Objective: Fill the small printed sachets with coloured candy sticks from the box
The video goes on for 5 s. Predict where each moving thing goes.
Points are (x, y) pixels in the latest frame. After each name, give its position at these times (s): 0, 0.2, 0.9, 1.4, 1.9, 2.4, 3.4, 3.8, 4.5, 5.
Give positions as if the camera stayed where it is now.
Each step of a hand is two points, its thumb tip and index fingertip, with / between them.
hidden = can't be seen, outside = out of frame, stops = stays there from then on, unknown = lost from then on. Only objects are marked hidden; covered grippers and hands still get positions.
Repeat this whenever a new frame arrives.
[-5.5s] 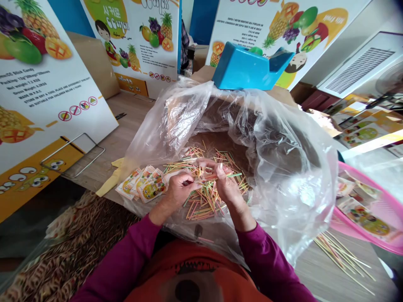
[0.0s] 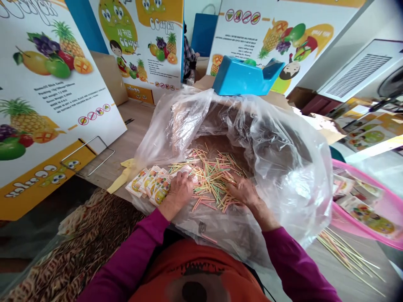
small printed sachet: hidden hidden (191, 175) (192, 174) (200, 176) (201, 179) (156, 190) stops
bunch of coloured candy sticks: (232, 180) (228, 181) (231, 173) (239, 174) (218, 170) hidden hidden hidden hidden hidden
bunch of coloured candy sticks: hidden hidden hidden hidden hidden hidden hidden hidden (228, 176) (240, 178)
left hand: (187, 183)/(190, 182) (188, 182)/(190, 184) (190, 179)/(191, 183) (187, 176)/(188, 183) (205, 177)/(201, 183) (213, 182)/(210, 188) (188, 182)/(189, 183) stops
right hand: (227, 182)/(225, 181) (223, 180)/(222, 182) (223, 169)/(215, 174) (230, 170)/(218, 165) (212, 164)/(193, 164) (206, 172)/(187, 173) (220, 173)/(216, 161) (221, 178)/(217, 173) (226, 179)/(223, 177) (229, 175)/(223, 171)

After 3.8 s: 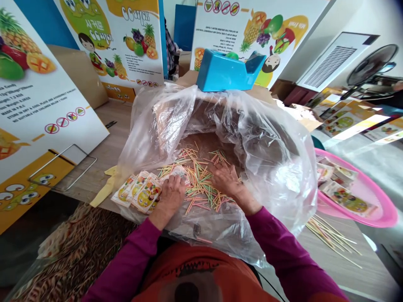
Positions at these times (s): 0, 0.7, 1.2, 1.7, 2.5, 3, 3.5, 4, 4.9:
small printed sachet: hidden hidden (181, 176) (181, 176) (197, 179) (191, 184) (172, 208) (157, 196) (145, 199)
bunch of coloured candy sticks: hidden (220, 174) (231, 176) (231, 172) (231, 163) (195, 182) hidden hidden hidden
left hand: (179, 185)/(182, 186) (181, 184)/(183, 188) (179, 185)/(182, 188) (176, 185)/(180, 189) (189, 182)/(187, 186) (198, 186)/(194, 187) (173, 208)/(174, 202) (170, 195)/(177, 194) (178, 182)/(180, 188)
right hand: (212, 176)/(209, 172) (217, 177)/(214, 175) (220, 173)/(214, 169) unknown

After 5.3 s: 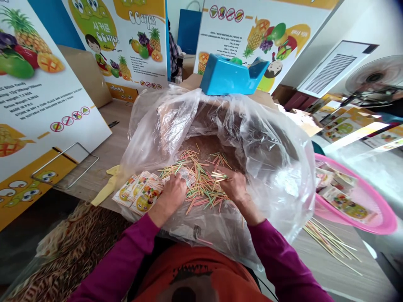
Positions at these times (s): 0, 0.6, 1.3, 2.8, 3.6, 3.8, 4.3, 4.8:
small printed sachet: (186, 176) (186, 176) (194, 182) (179, 204) (187, 222) (192, 219) (196, 219) (194, 216)
left hand: (180, 184)/(184, 187) (178, 182)/(181, 186) (191, 183)/(186, 189) (171, 209)/(172, 213) (178, 218)/(186, 215) (180, 216)/(189, 215) (186, 215)/(195, 216) (185, 215)/(193, 215)

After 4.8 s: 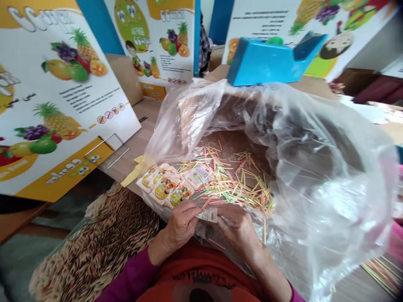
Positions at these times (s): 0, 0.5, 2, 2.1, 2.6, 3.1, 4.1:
small printed sachet: (207, 215) (203, 216) (170, 190) stops
bunch of coloured candy sticks: hidden hidden hidden hidden (213, 184) (241, 172) (243, 164)
left hand: (199, 211)/(207, 213) (204, 216)/(208, 215) (202, 180)/(204, 178) (202, 180)/(205, 182) (202, 176)/(203, 181) (204, 181)/(206, 186) (204, 183)/(199, 183)
right hand: (215, 213)/(207, 219) (210, 218)/(202, 215) (242, 195)/(234, 182) (238, 197)/(231, 178) (217, 185)/(211, 180) (239, 176)/(232, 177) (241, 161)/(236, 167)

